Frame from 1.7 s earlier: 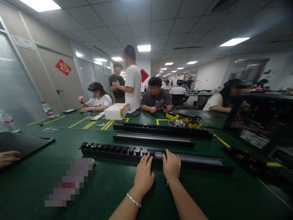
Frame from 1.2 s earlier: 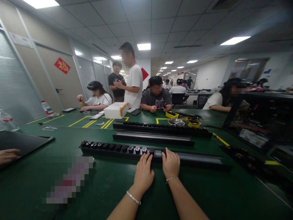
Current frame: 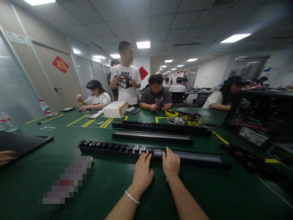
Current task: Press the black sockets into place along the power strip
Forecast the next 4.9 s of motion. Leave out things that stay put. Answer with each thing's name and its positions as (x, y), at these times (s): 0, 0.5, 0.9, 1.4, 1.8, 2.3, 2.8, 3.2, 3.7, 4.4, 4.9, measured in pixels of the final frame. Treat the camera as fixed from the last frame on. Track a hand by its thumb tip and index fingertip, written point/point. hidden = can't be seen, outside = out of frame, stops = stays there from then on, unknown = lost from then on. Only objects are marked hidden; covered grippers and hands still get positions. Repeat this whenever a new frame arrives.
black socket module: (165, 152) (166, 152) (167, 153) (167, 153) (168, 153) (168, 152) (168, 152) (169, 153) (170, 152) stops
right hand: (165, 152)/(166, 148) (165, 152)/(168, 148) (165, 153)/(168, 151) (166, 153)/(169, 150) (166, 153)/(169, 151) (166, 153)/(169, 150) (167, 152)/(170, 150) (167, 152)/(170, 150) (169, 153)/(171, 150) stops

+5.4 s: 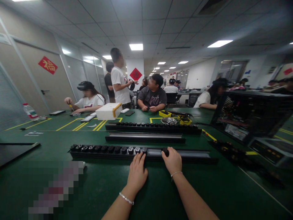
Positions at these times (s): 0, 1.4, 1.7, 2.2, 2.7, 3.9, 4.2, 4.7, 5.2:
black socket module: (165, 152) (166, 152) (166, 152) (166, 152) (167, 152) (169, 152) (170, 152) stops
right hand: (164, 152)/(166, 149) (164, 152)/(166, 150) (164, 152)/(167, 150) (164, 152)/(167, 150) (165, 152)/(167, 150) (167, 152)/(169, 150) (168, 152)/(171, 150) stops

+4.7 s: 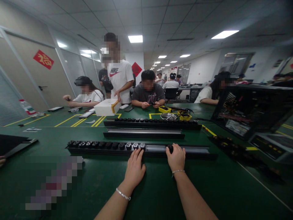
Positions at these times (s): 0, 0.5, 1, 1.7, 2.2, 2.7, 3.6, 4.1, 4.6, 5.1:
black socket module: (170, 148) (170, 148) (173, 149) (175, 148) (175, 149) (175, 149) (176, 148) (177, 148) (178, 149) (180, 149)
right hand: (168, 147)/(171, 145) (169, 148)/(172, 145) (171, 148)/(174, 145) (172, 148)/(175, 145) (172, 148)/(175, 146) (173, 148)/(176, 145) (173, 147)/(177, 145) (174, 147)/(177, 145) (176, 148)/(179, 146) (176, 149)/(179, 147)

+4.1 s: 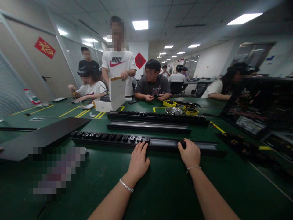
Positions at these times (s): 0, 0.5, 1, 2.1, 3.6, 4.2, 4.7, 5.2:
black socket module: (182, 144) (184, 144) (186, 144) (189, 144) (191, 145) (192, 144) stops
right hand: (179, 143)/(183, 140) (182, 143)/(184, 141) (182, 144)/(185, 143) (185, 144)/(188, 142) (188, 144)/(191, 142) (189, 144)/(192, 142) stops

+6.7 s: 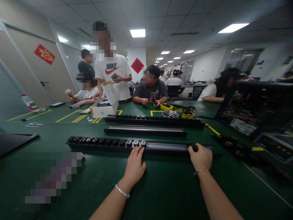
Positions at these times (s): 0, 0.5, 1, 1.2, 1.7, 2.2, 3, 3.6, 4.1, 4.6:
black socket module: (194, 147) (195, 147) (196, 148) (197, 148) (198, 147) (199, 147) (199, 148) (200, 148) (202, 150) (203, 149)
right hand: (191, 146)/(194, 145) (192, 146)/(195, 145) (193, 146)/(197, 145) (193, 146)/(197, 145) (194, 146)/(197, 146) (195, 146)/(198, 147) (195, 146)/(199, 145) (196, 146)/(201, 145) (198, 148)/(202, 146) (198, 148)/(203, 147)

